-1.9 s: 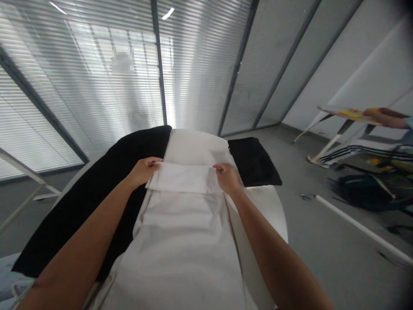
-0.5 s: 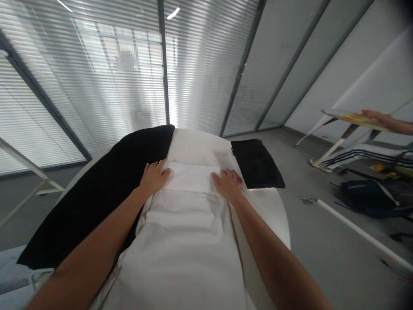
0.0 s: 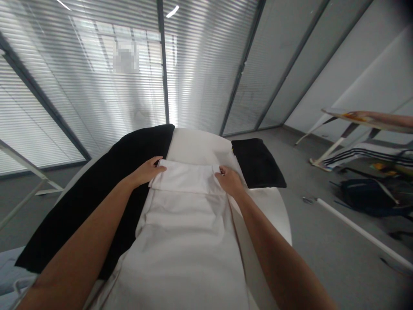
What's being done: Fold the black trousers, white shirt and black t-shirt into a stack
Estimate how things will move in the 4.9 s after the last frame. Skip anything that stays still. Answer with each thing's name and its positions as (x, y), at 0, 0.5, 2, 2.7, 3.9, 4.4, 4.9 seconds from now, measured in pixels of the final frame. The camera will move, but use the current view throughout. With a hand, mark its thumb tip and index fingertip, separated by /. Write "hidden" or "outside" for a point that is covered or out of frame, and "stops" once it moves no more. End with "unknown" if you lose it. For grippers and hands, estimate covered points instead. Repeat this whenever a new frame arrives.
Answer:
white shirt: (184, 235) (184, 235) (184, 217) (182, 220) (184, 212) stops
left hand: (166, 168)/(164, 158) (163, 175)/(166, 169) (162, 167)/(157, 158) (162, 165)/(164, 166) (165, 182)/(168, 160) (156, 173)/(162, 159) (186, 181)/(188, 168)
right hand: (218, 173)/(216, 172) (218, 172)/(217, 167) (228, 175)/(222, 169) (210, 176)/(206, 175) (202, 177)/(201, 169) (203, 177)/(201, 168) (211, 173)/(218, 163)

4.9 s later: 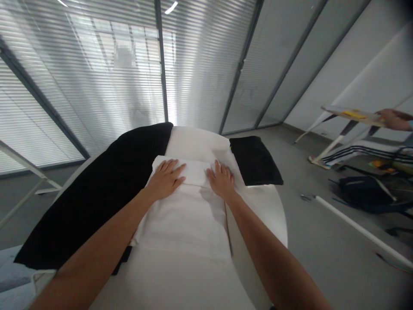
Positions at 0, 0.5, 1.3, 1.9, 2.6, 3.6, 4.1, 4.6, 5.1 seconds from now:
white shirt: (184, 209) (183, 209) (184, 195) (187, 183) (185, 194) (186, 198) (188, 199) (189, 202) (187, 192)
left hand: (184, 178)/(186, 166) (162, 164)/(158, 156) (161, 162)/(157, 144) (156, 164)/(157, 147) (147, 184)/(153, 186) (166, 172)/(166, 164) (189, 182)/(188, 174) (185, 180)/(177, 179) (169, 171)/(166, 175)
right hand: (208, 171)/(216, 161) (213, 170)/(218, 159) (219, 166)/(224, 156) (224, 168)/(222, 161) (227, 185)/(227, 192) (223, 171)/(219, 176) (195, 183)/(199, 172) (203, 176)/(208, 179) (205, 169)/(210, 170)

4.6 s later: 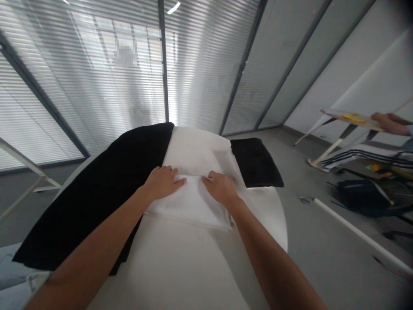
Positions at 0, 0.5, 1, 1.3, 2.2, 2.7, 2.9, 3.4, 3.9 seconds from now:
white shirt: (189, 202) (187, 193) (187, 185) (185, 181) (183, 182) (190, 167) (214, 137) (256, 162) (257, 162)
left hand: (186, 180)/(178, 179) (170, 172)/(167, 175) (169, 165)/(167, 162) (164, 162)/(161, 160) (155, 159)/(155, 156) (142, 155)/(148, 153) (143, 156)/(147, 153) stops
right hand: (204, 177)/(209, 180) (206, 170)/(211, 171) (213, 168)/(217, 167) (213, 168)/(220, 165) (207, 176)/(207, 171) (203, 148)/(205, 141) (228, 117)/(232, 112) (267, 175)/(273, 175) (283, 172)/(289, 166)

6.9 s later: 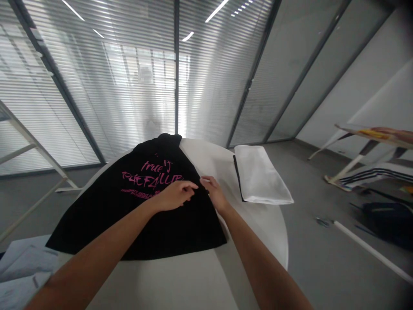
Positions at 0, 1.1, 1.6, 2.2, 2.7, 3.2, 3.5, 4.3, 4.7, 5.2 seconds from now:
black t-shirt with pink lettering: (147, 205) (152, 210) (162, 223) (165, 225) (164, 220) (164, 218) (164, 218) (166, 216) stops
left hand: (193, 192)/(199, 188) (148, 203)/(143, 190) (158, 230)/(152, 238) (167, 172)/(164, 174) (166, 171)/(164, 172) (149, 167)/(145, 162) (129, 162)/(121, 161) (154, 168)/(153, 164) stops
right hand: (204, 182)/(201, 179) (188, 202)/(189, 194) (210, 234)/(208, 236) (172, 176)/(177, 171) (177, 172)/(179, 169) (177, 171)/(179, 169) (179, 170)/(180, 169) (215, 159)/(213, 159) (212, 162)/(216, 158) (215, 158)/(229, 151)

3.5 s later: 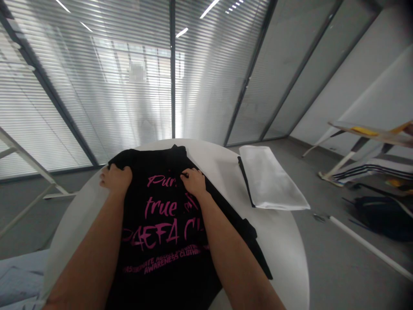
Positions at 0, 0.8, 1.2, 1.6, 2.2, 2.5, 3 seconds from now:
left hand: (126, 168)/(116, 167) (154, 174)/(153, 168) (154, 174)/(153, 168) (154, 173)/(153, 168) (142, 173)/(139, 168) (136, 173)/(133, 169) (136, 173)/(131, 169)
right hand: (183, 175)/(183, 173) (220, 161)/(218, 161) (218, 165)/(222, 160) (221, 161)/(236, 153) (231, 163)/(230, 156) (236, 160)/(241, 154) (230, 166)/(228, 158)

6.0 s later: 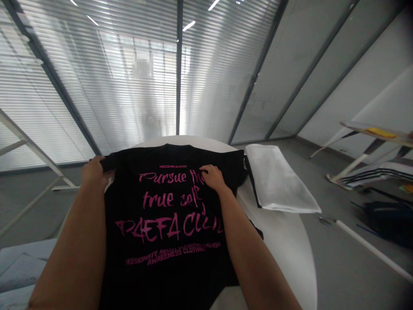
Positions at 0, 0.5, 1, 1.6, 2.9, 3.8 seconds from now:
right hand: (204, 172)/(199, 170) (204, 172)/(199, 170) (204, 172)/(199, 169) (204, 172)/(199, 170) (200, 173)/(196, 169) (232, 162)/(233, 160)

